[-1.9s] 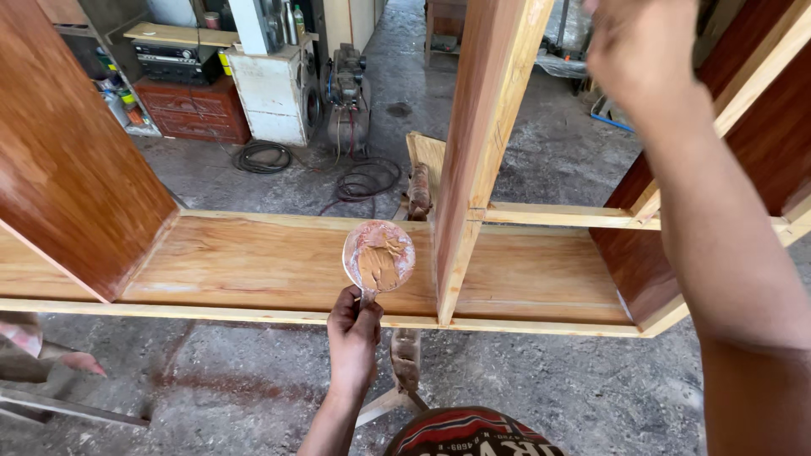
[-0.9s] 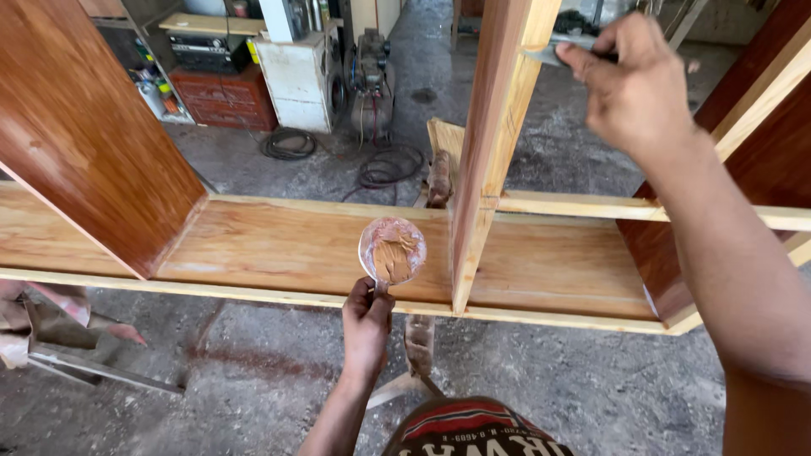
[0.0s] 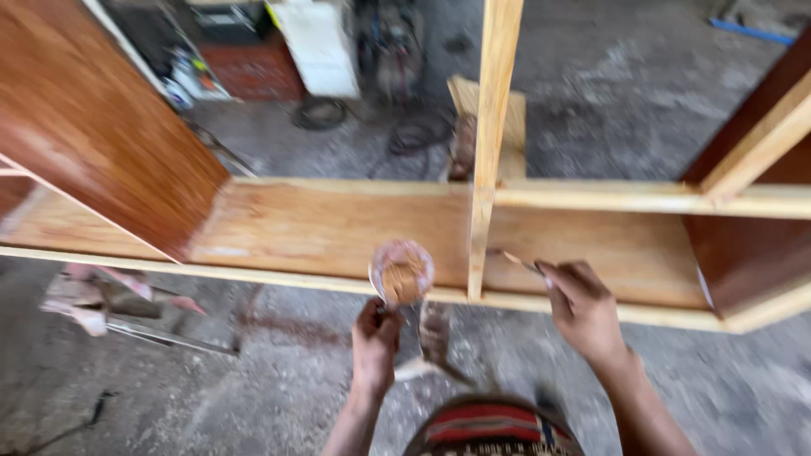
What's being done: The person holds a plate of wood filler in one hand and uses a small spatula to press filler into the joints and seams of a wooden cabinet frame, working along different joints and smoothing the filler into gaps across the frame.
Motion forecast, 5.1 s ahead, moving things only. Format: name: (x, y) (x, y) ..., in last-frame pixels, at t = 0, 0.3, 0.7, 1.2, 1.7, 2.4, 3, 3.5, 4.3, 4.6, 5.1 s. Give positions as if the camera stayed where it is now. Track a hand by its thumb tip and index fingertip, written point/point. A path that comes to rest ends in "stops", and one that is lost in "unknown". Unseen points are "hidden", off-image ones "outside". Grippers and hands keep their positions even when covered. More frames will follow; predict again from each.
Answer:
round paddle plate of wood filler: (402, 272) (435, 249) (477, 259) (481, 329) (473, 332) (454, 313) (463, 363) (463, 372) (482, 342) (487, 346) (500, 344)
small dark-handled spatula: (530, 267) (579, 233) (608, 222) (600, 206) hidden hidden (541, 304) (521, 336) (547, 316) (550, 321) (557, 321)
left hand: (397, 317)/(397, 310) (438, 299)/(433, 283) (509, 321)/(490, 299) (522, 380)/(502, 365) (511, 395)/(489, 372) (478, 377)/(472, 353) (486, 413)/(481, 395) (496, 407)/(493, 401) (503, 384)/(500, 375) (519, 388)/(507, 381) (531, 393)/(514, 381)
right hand: (549, 282)/(541, 264) (605, 246)/(594, 227) (627, 229)/(620, 215) (609, 215)/(605, 201) outside outside (562, 300)/(548, 294) (543, 328)/(525, 322) (569, 307)/(552, 301) (574, 309)/(558, 304) (576, 310)/(561, 305)

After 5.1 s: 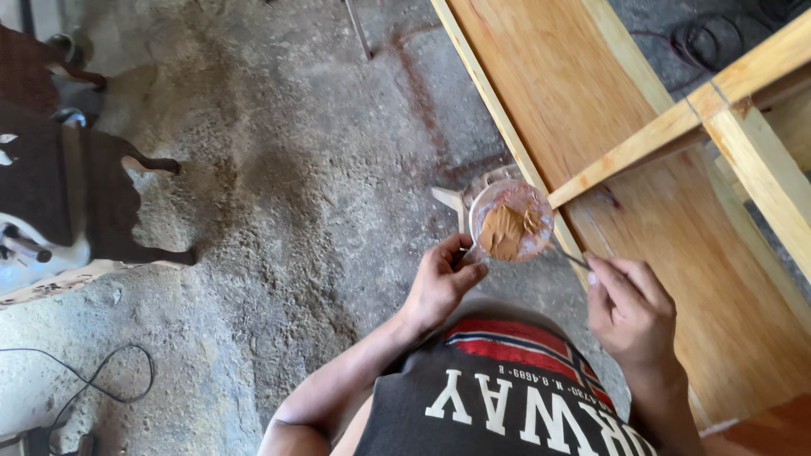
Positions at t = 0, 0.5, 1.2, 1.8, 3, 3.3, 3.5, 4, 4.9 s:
round paddle plate of wood filler: (512, 220) (523, 213) (576, 150) (605, 121) (598, 120) (623, 126) (626, 131) (614, 133) (619, 137)
small dark-handled spatula: (572, 258) (577, 243) outside hidden hidden hidden hidden hidden hidden
left hand: (484, 267)/(485, 250) (490, 264)/(491, 250) (526, 188)/(535, 186) (541, 171)/(549, 169) (536, 167)/(544, 165) (552, 173)/(562, 168) (553, 175)/(565, 170) (542, 177)/(550, 176) (546, 171)/(557, 168)
right hand: (598, 272)/(593, 253) (607, 272)/(601, 246) outside unknown

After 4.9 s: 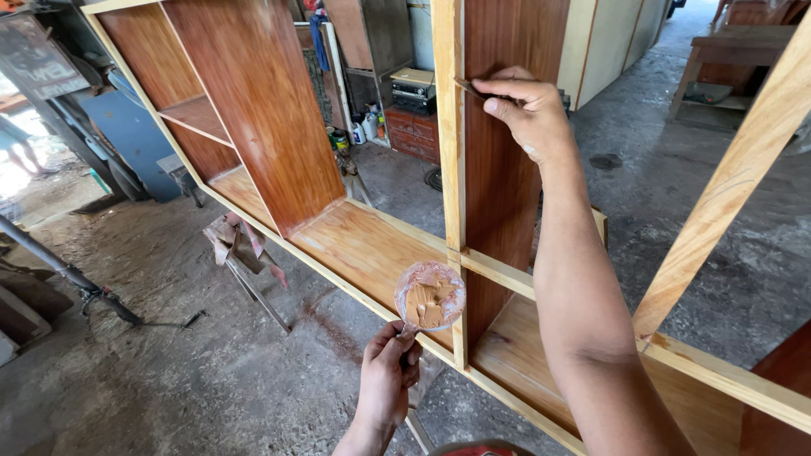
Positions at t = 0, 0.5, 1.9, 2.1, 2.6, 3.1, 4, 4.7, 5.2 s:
round paddle plate of wood filler: (431, 296) (442, 298) (422, 308) (419, 305) (410, 293) (411, 285) (343, 361) outside outside
small dark-handled spatula: (479, 92) (483, 159) (484, 52) (481, 18) (484, 53) outside hidden outside outside
left hand: (406, 333)/(413, 328) (415, 337)/(420, 331) (398, 344)/(403, 340) (396, 341)/(402, 338) (389, 331)/(395, 327) (388, 325)/(393, 319) (327, 412)/(329, 405) outside outside
right hand: (484, 109)/(477, 83) (486, 170)/(480, 152) (497, 53)/(491, 47) (498, 19)/(489, 13) (495, 67)/(485, 47) outside (550, 295)/(529, 282) outside outside

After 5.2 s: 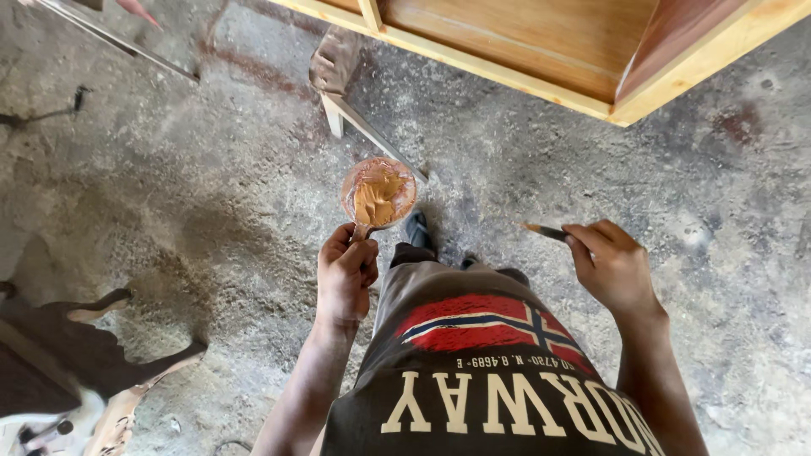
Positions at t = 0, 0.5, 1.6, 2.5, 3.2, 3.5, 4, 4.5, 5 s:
round paddle plate of wood filler: (379, 194) (386, 148) outside outside outside outside outside outside outside
small dark-handled spatula: (550, 232) (542, 210) (364, 63) (427, 119) (647, 49) outside outside outside outside
left hand: (371, 241)/(369, 229) (370, 198)/(372, 187) (223, 24)/(220, 24) outside outside outside outside outside outside
right hand: (570, 236)/(567, 226) (561, 217)/(560, 205) (378, 76)/(379, 63) (424, 145)/(430, 130) (636, 89)/(650, 71) outside outside outside outside

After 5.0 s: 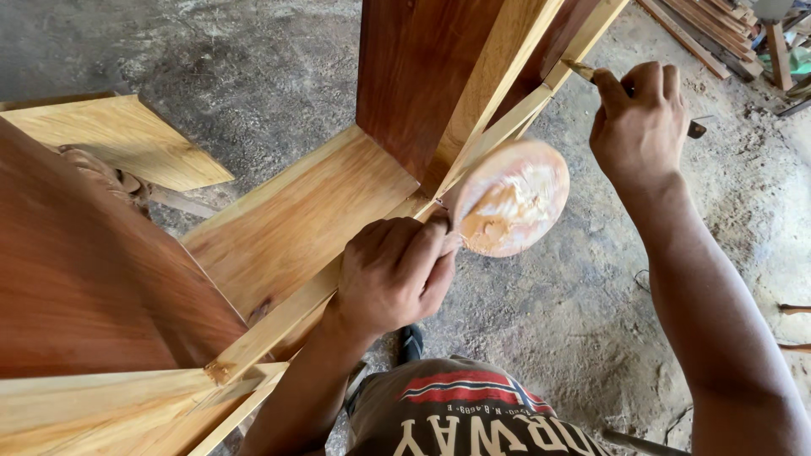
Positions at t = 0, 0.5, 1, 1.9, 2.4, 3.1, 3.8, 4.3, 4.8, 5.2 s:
round paddle plate of wood filler: (511, 199) (501, 220) stops
small dark-handled spatula: (589, 73) (593, 65) (573, 80) (572, 72) (586, 46) (580, 65) (575, 79) (568, 84) (588, 91) (589, 50)
left hand: (452, 245)/(445, 235) (456, 254)/(447, 251) (456, 255)/(440, 253) (458, 252)/(439, 245) stops
right hand: (619, 92)/(607, 78) (623, 86)/(611, 70) (600, 95)/(598, 81) (585, 92)/(595, 84) (608, 63)/(610, 54) (593, 70)/(587, 54) (601, 80)/(610, 81) (593, 89)/(604, 71) (597, 91)/(609, 81) (593, 82)/(602, 69)

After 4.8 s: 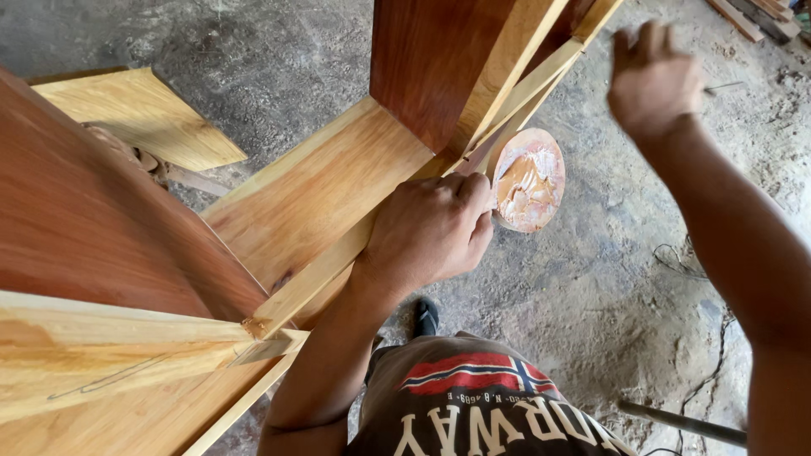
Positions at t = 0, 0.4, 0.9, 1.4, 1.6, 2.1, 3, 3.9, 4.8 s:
small dark-handled spatula: (621, 44) outside outside outside outside outside hidden outside hidden
right hand: (632, 44)/(644, 33) (628, 34)/(638, 19) (625, 15)/(630, 0) (656, 13)/outside outside outside outside outside outside

